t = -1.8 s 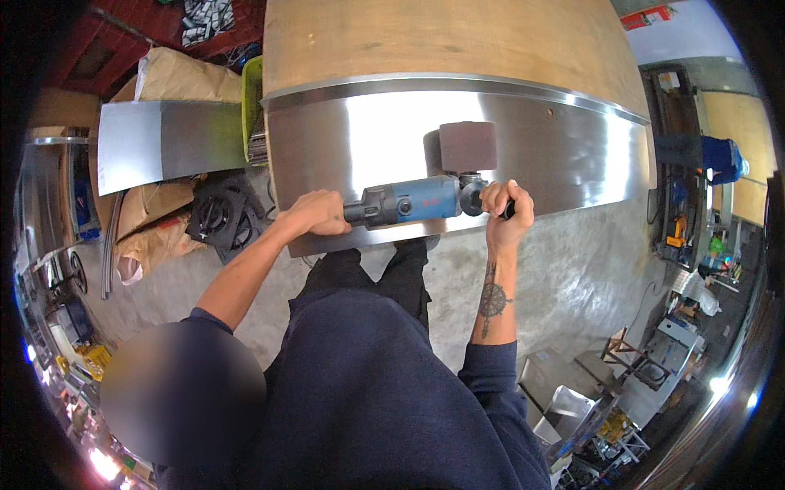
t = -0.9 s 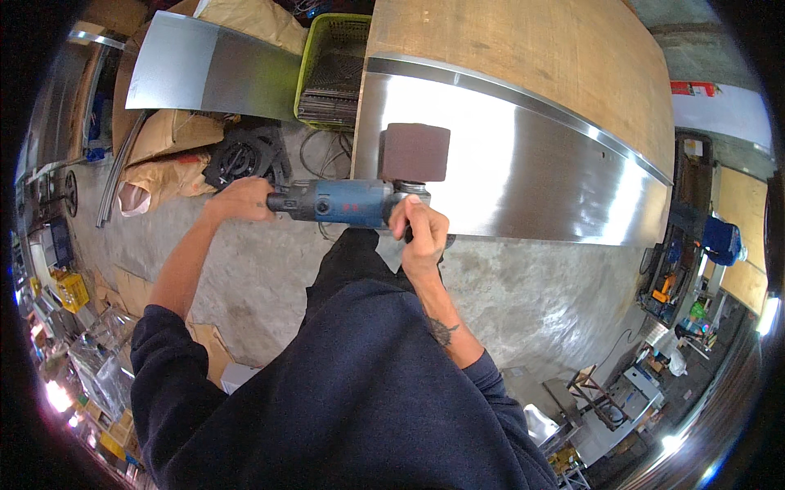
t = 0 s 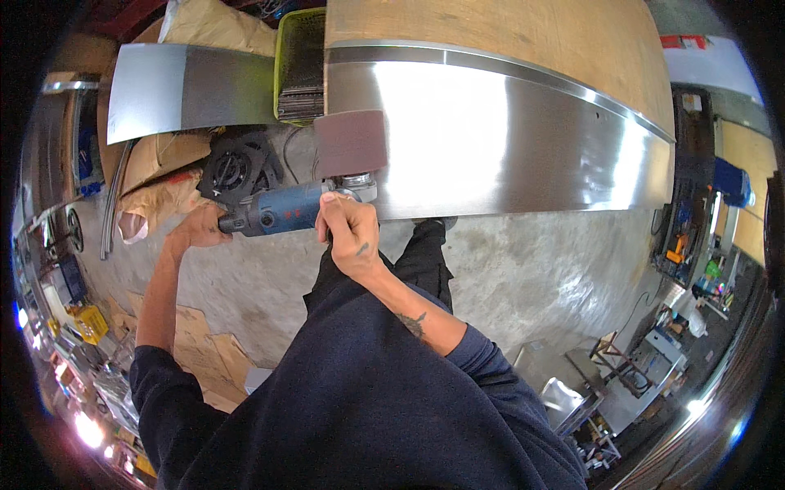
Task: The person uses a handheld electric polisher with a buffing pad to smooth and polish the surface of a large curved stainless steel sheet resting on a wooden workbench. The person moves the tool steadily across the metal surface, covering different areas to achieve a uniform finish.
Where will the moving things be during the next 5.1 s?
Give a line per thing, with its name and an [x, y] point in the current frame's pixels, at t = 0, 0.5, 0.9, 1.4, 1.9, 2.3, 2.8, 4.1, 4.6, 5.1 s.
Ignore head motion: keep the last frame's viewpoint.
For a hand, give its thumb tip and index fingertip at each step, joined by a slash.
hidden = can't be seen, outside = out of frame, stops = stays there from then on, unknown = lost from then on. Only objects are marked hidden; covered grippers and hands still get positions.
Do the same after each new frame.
blue electric polisher with maroon drum: [303, 205] [346, 197] [408, 194] [496, 195] [554, 197] [589, 197] [617, 202] [656, 209] stops
left hand: [226, 239]/[224, 227] [251, 223]/[248, 211] [299, 216]/[292, 205] [391, 210]/[376, 199] [472, 203]/[458, 193] [525, 203]/[515, 192] [573, 213]/[560, 205] [632, 219]/[625, 213] [632, 217]/[624, 211] [629, 221]/[617, 206]
right hand: [328, 195]/[326, 233] [400, 186]/[384, 224] [479, 189]/[457, 220] [559, 192]/[541, 218] [607, 192]/[593, 210] [630, 195]/[619, 212] [650, 202]/[642, 214] [677, 210]/[672, 220] stops

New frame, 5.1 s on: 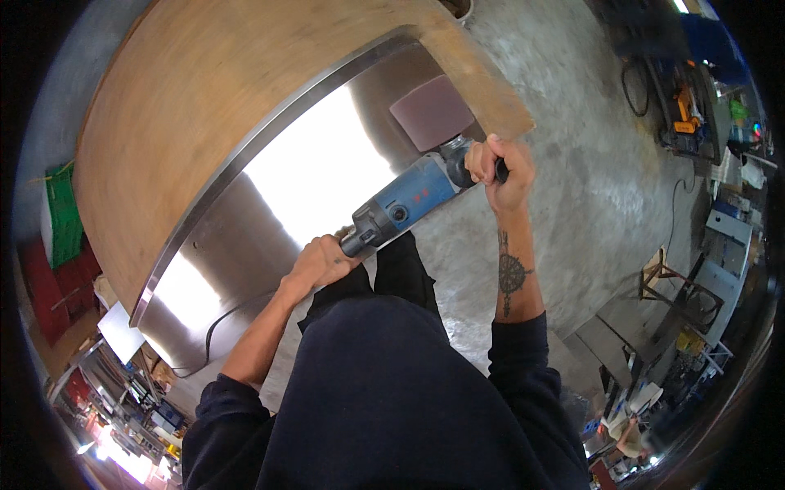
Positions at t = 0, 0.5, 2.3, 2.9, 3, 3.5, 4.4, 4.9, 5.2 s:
blue electric polisher with maroon drum: [421, 187] [407, 203] [404, 201] [399, 215] [397, 214] [378, 220] [323, 273] [363, 241] [417, 207]
left hand: [358, 262]/[346, 238] [346, 268]/[338, 250] [346, 277]/[332, 277] [338, 288]/[324, 285] [335, 288]/[321, 284] [312, 292]/[297, 285] [267, 344]/[254, 328] [298, 314]/[279, 295] [336, 285]/[323, 278]
right hand: [499, 135]/[492, 175] [482, 157]/[479, 196] [473, 139]/[474, 174] [464, 162]/[461, 195] [460, 164]/[458, 197] [424, 177]/[428, 214] [352, 241]/[371, 280] [412, 202]/[419, 240] [480, 161]/[478, 201]

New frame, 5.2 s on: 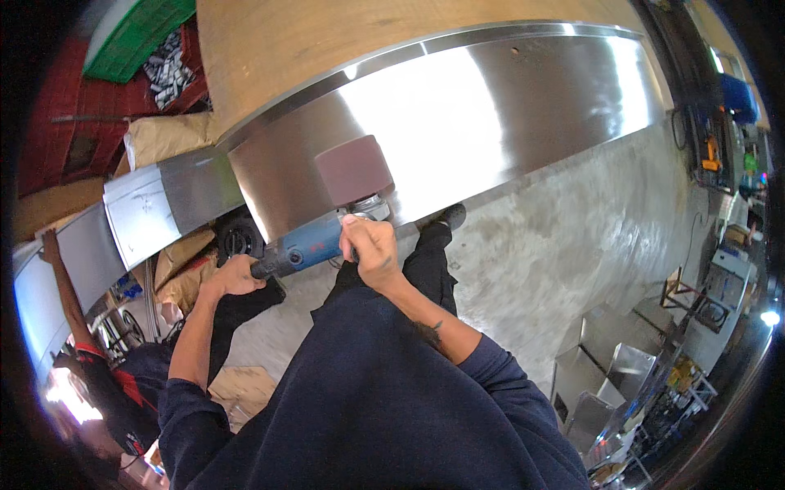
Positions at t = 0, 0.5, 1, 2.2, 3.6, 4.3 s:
blue electric polisher with maroon drum: [321, 238] [430, 196] [539, 162] [664, 121] [690, 125] [664, 133]
left hand: [262, 285]/[257, 275] [337, 253]/[323, 246] [444, 208]/[425, 208] [626, 145]/[613, 139] [660, 151]/[646, 147] [618, 160]/[599, 153]
right hand: [350, 219]/[350, 252] [498, 163]/[480, 199] [603, 134]/[590, 160] [694, 114]/[689, 129] [718, 124]/[714, 137] [701, 127]/[696, 144]

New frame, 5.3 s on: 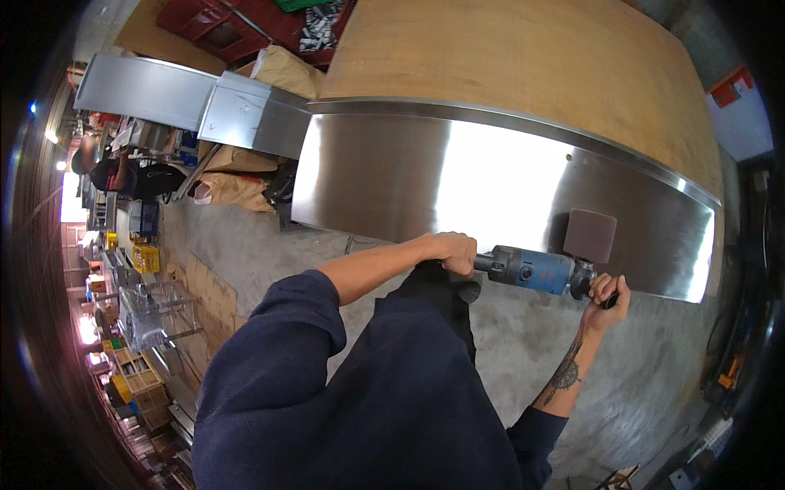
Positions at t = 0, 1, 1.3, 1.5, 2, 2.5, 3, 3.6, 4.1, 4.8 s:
blue electric polisher with maroon drum: [548, 271] [361, 246] [317, 238] [298, 234] [267, 226] [272, 227] [334, 236] [474, 269] [583, 298] [668, 311]
left hand: [468, 275]/[453, 270] [314, 249]/[310, 241] [282, 245]/[279, 235] [265, 240]/[265, 231] [236, 235]/[238, 225] [238, 235]/[240, 226] [280, 238]/[279, 229] [384, 260]/[372, 247] [494, 287]/[481, 273] [604, 309]/[588, 296]
right hand: [627, 280]/[608, 300] [411, 256]/[393, 276] [340, 242]/[329, 262] [308, 234]/[298, 254] [259, 223]/[255, 244] [267, 221]/[262, 243] [357, 239]/[339, 258] [544, 276]/[515, 295] [644, 307]/[619, 321] [711, 315]/[695, 328]

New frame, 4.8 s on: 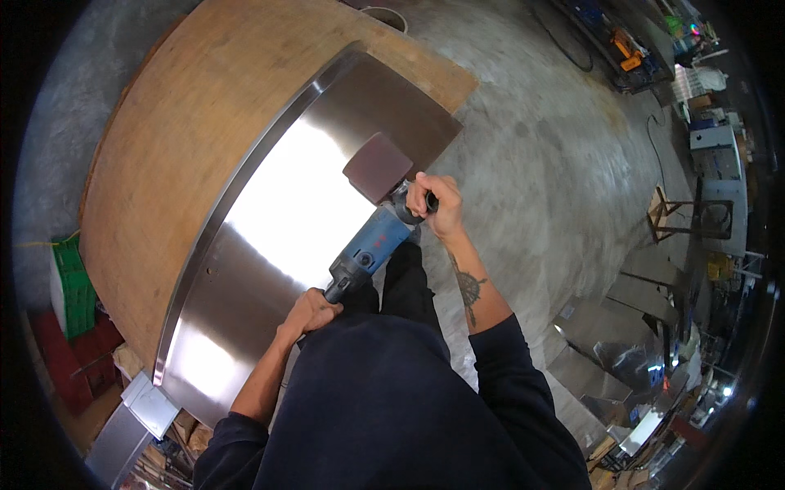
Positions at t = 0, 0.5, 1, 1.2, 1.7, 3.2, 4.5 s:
blue electric polisher with maroon drum: [383, 235] [441, 182] [451, 174] [447, 185] [409, 245] [326, 351] [249, 437]
left hand: [338, 308]/[323, 312] [389, 266]/[369, 271] [400, 256]/[379, 264] [400, 266]/[377, 274] [361, 314]/[345, 312] [310, 385]/[301, 382] [251, 441]/[247, 434]
right hand: [425, 172]/[425, 208] [496, 118]/[495, 151] [507, 113]/[506, 145] [503, 123]/[503, 157] [478, 193]/[473, 228] [386, 331]/[374, 343] [259, 454]/[260, 454]

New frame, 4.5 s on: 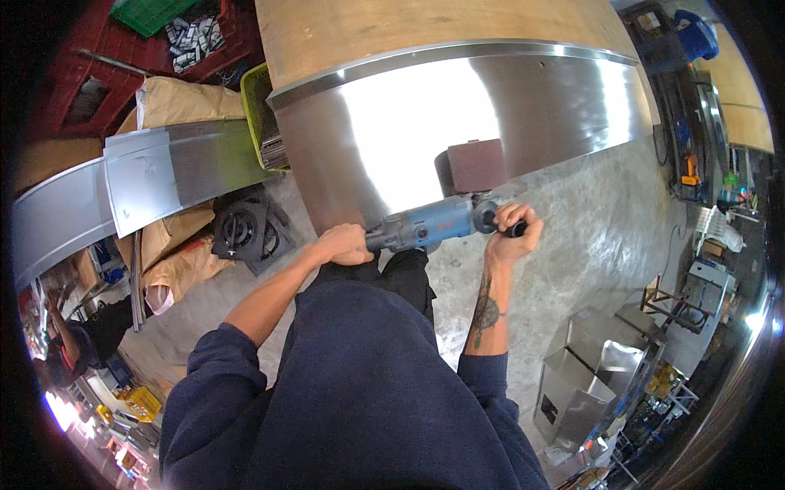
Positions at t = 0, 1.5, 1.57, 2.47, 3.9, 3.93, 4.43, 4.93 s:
blue electric polisher with maroon drum: [446, 220] [294, 299] [293, 299] [350, 273] [547, 198] [552, 197] [591, 179] [622, 173]
left hand: [367, 257]/[354, 251] [247, 336]/[242, 326] [247, 337]/[243, 327] [280, 311]/[273, 302] [478, 230]/[461, 222] [483, 230]/[467, 223] [536, 205]/[522, 201] [584, 203]/[572, 195]
right hand: [534, 212]/[511, 225] [313, 311]/[322, 330] [311, 314]/[321, 332] [399, 281]/[395, 304] [602, 196]/[591, 211] [606, 195]/[595, 210] [636, 178]/[630, 190] [661, 172]/[657, 184]

